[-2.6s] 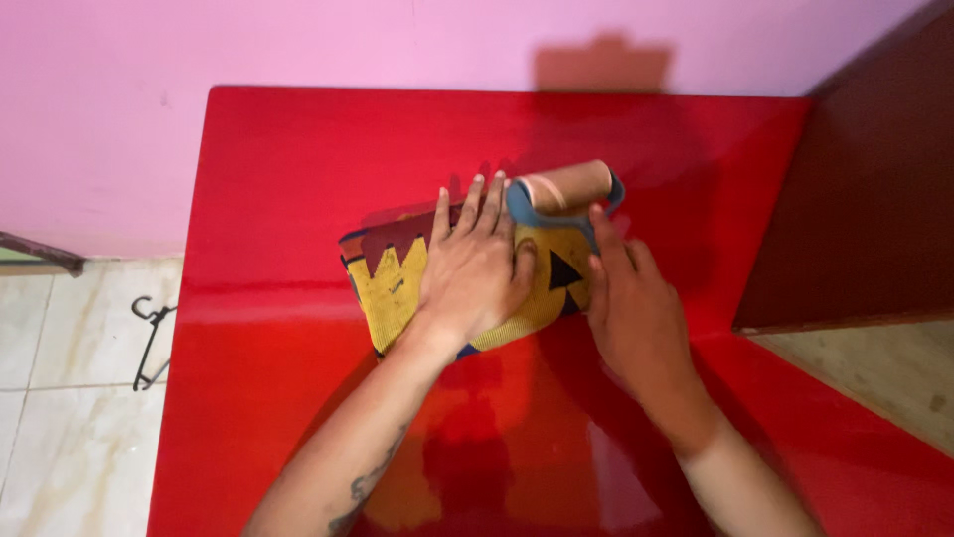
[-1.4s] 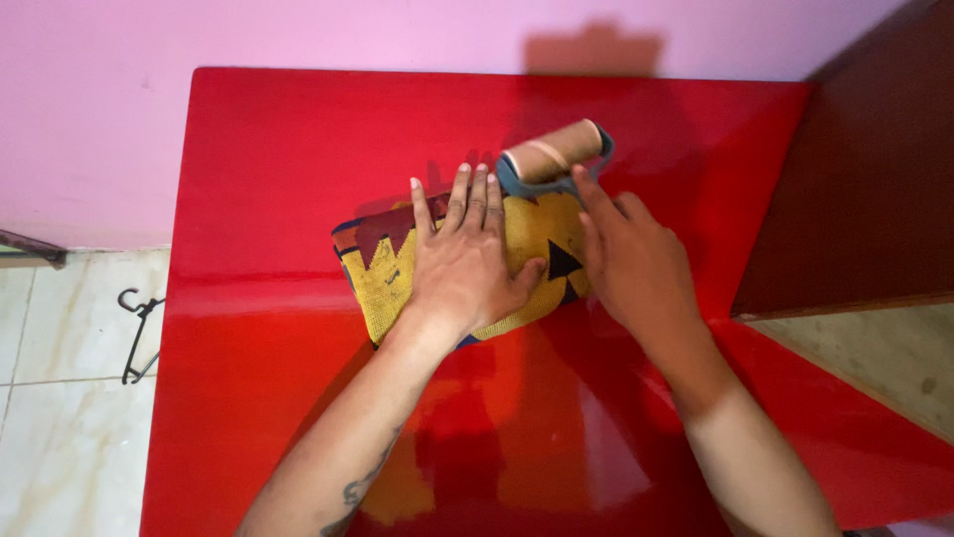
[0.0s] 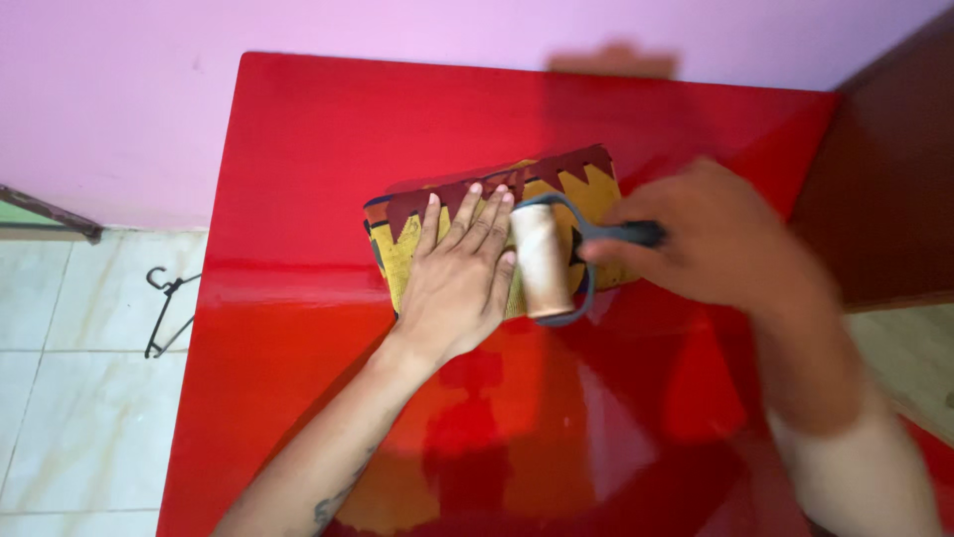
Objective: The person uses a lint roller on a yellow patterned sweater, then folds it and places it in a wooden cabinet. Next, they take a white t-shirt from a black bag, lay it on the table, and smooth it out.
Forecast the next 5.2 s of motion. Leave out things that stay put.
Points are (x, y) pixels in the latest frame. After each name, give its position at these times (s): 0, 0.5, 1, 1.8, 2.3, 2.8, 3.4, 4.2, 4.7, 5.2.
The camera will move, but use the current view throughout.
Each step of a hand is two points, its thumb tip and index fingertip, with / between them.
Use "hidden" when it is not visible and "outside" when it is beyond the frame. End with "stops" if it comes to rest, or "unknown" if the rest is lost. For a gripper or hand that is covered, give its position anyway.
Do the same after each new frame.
blue-handled lint roller: (566, 254) (569, 257) (543, 217) (417, 252) (421, 262) (434, 297) (457, 308) (660, 180) (705, 145) (710, 147)
yellow patterned sweater: (495, 239) (495, 239) (495, 239) (495, 239) (495, 239) (495, 239) (495, 239) (466, 233) (450, 224) (461, 222)
left hand: (507, 254)/(502, 195) (504, 274)/(490, 202) (415, 267)/(353, 224) (346, 263)/(367, 223) (337, 256)/(360, 231) (359, 251)/(358, 225) (390, 226)/(393, 181) (464, 178)/(441, 140) (572, 270)/(609, 233) (604, 251)/(613, 218)
right hand: (591, 261)/(623, 247) (584, 249)/(620, 243) (548, 190)/(584, 181) (415, 236)/(455, 217) (429, 254)/(465, 234) (437, 293)/(468, 269) (473, 297)/(493, 276) (690, 172)/(708, 192) (679, 188)/(735, 150) (624, 217)/(619, 161)

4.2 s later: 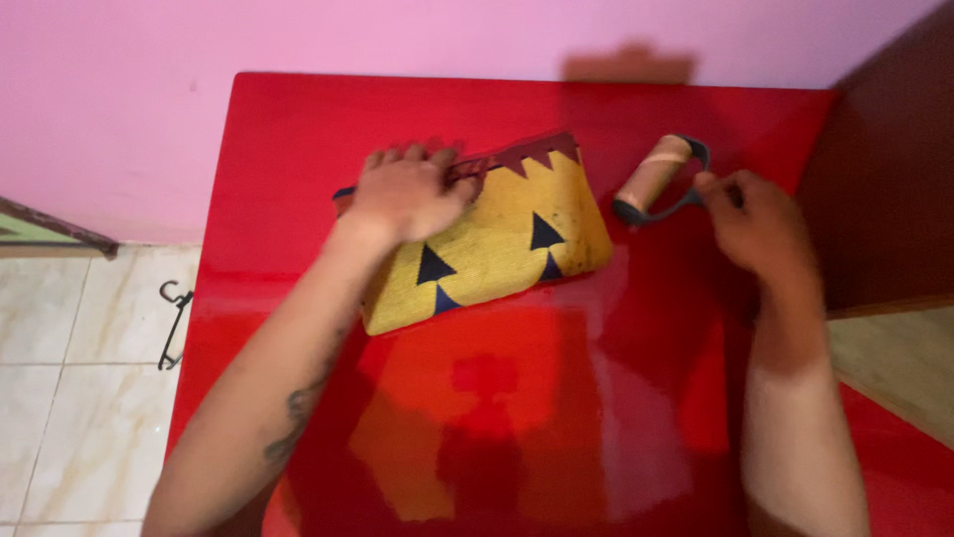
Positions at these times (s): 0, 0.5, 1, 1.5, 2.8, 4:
blue-handled lint roller: (674, 185) (721, 150) stops
yellow patterned sweater: (477, 236) (458, 227) (469, 225) (428, 231) (550, 295) (488, 272)
left hand: (476, 181)/(454, 143) (582, 274)/(621, 237) (615, 256)/(625, 223) (525, 291)/(534, 267) (445, 222)/(425, 199) (595, 362)/(622, 300)
right hand: (704, 177)/(723, 198) (693, 193)/(751, 155) (636, 222)/(631, 165) (566, 251)/(555, 182) (519, 154)/(526, 154) (608, 217)/(611, 223)

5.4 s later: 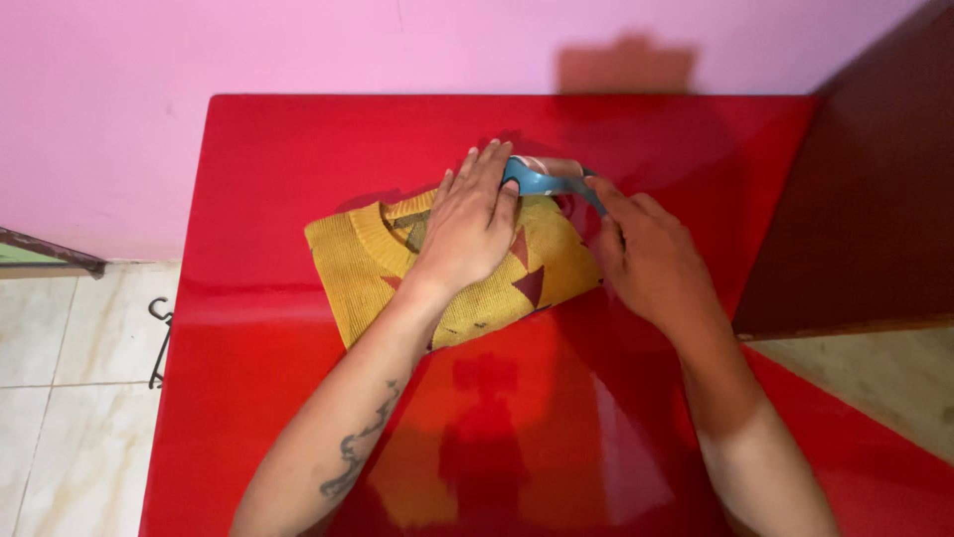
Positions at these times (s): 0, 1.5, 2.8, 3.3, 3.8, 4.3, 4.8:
blue-handled lint roller: (560, 182) (605, 280) (555, 285) (536, 256) (533, 262) (503, 273) (515, 286)
yellow patterned sweater: (452, 268) (443, 255) (443, 255) (447, 236) (452, 230) stops
left hand: (512, 184)/(504, 139) (511, 194)/(507, 176) (533, 229)/(541, 208) (510, 187)/(520, 194) (503, 180)/(516, 167) (463, 255)/(478, 218) (400, 252)/(367, 208)
right hand: (604, 224)/(594, 174) (655, 289)/(636, 255) (608, 323)/(583, 271) (588, 303)/(569, 250) (586, 310)/(560, 255) (551, 337)/(529, 280) (593, 323)/(550, 272)

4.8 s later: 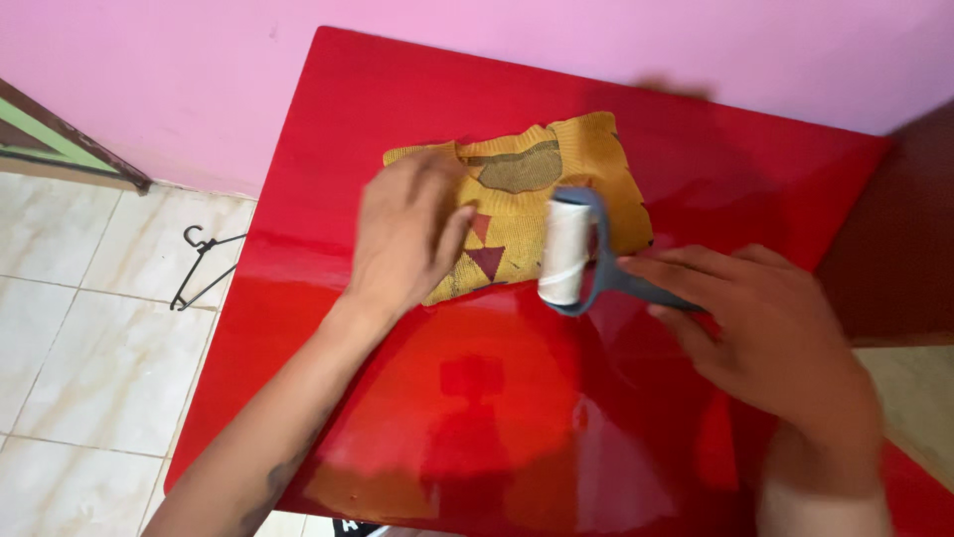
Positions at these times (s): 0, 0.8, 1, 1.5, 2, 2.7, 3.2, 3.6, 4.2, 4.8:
blue-handled lint roller: (592, 261) (507, 269) (496, 237) (431, 206) (346, 158) (509, 180) (703, 152) (725, 132) stops
yellow patterned sweater: (519, 206) (519, 206) (519, 206) (519, 206) (519, 206) (519, 206) (529, 207) (528, 206) (592, 261) outside
left hand: (472, 210)/(449, 160) (422, 294)/(400, 214) (426, 279)/(389, 232) (427, 291)/(386, 232) (424, 293)/(398, 270) (404, 297)/(387, 279) (453, 204)/(376, 174) (455, 182)/(451, 185) (517, 242)/(497, 194) outside
right hand: (657, 315)/(624, 256) (551, 295)/(550, 263) (546, 259)/(540, 221) (476, 206)/(459, 182) (390, 155)/(386, 137) (578, 192)/(557, 154) (689, 196)/(724, 153) (645, 188)/(649, 207) (721, 293)/(701, 258) outside

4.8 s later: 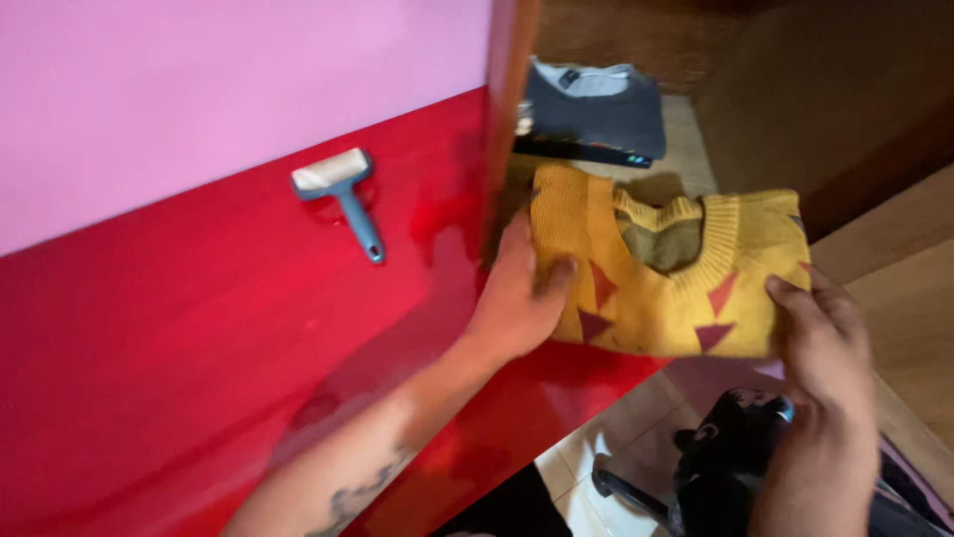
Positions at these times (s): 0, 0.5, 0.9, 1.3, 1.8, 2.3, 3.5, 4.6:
yellow patterned sweater: (668, 268) (626, 84) (596, 84) (592, 72) (615, 73) (613, 114) stops
left hand: (575, 259)/(533, 183) (584, 9)/outside (569, 63)/(562, 63) (591, 23)/(544, 13) (665, 53)/(643, 2) (721, 227)/(768, 177) outside outside
right hand: (776, 282)/(762, 257) (749, 78)/(730, 75) (714, 78)/(698, 81) (716, 72)/(710, 69) (696, 63)/(722, 27) (706, 254)/(750, 195) outside outside

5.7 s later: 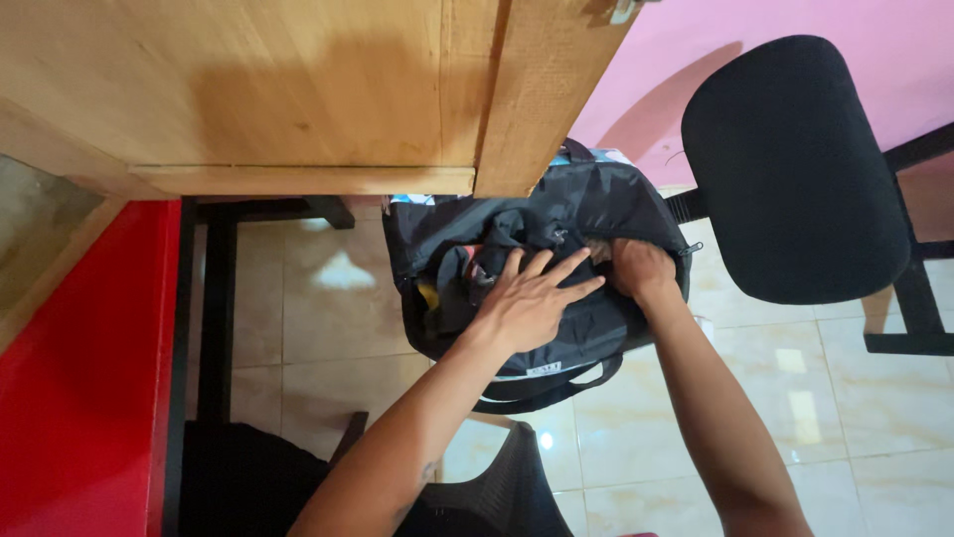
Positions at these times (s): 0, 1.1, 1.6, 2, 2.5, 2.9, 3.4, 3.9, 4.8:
white t-shirt with blue logo: hidden (465, 245) (443, 260) (451, 272) (438, 259) (432, 250) (401, 242) stops
plain white t-shirt: hidden hidden hidden hidden (563, 276) (575, 286) (607, 263) (427, 264) (444, 316)
left hand: (553, 311)/(596, 281) (455, 232)/(453, 205) (446, 258)/(456, 185) (523, 294)/(544, 277) (497, 268)/(492, 239) (491, 260)/(488, 232) (565, 290)/(551, 256) (411, 213)/(466, 195) (424, 275)/(436, 263)
right hand: (610, 269)/(621, 255) (540, 210)/(540, 189) (511, 233)/(515, 220) (589, 311)/(600, 307) (629, 289)/(628, 286) (604, 307)/(605, 286) (651, 248)/(642, 238) (527, 206)/(521, 160) (508, 243)/(504, 238)

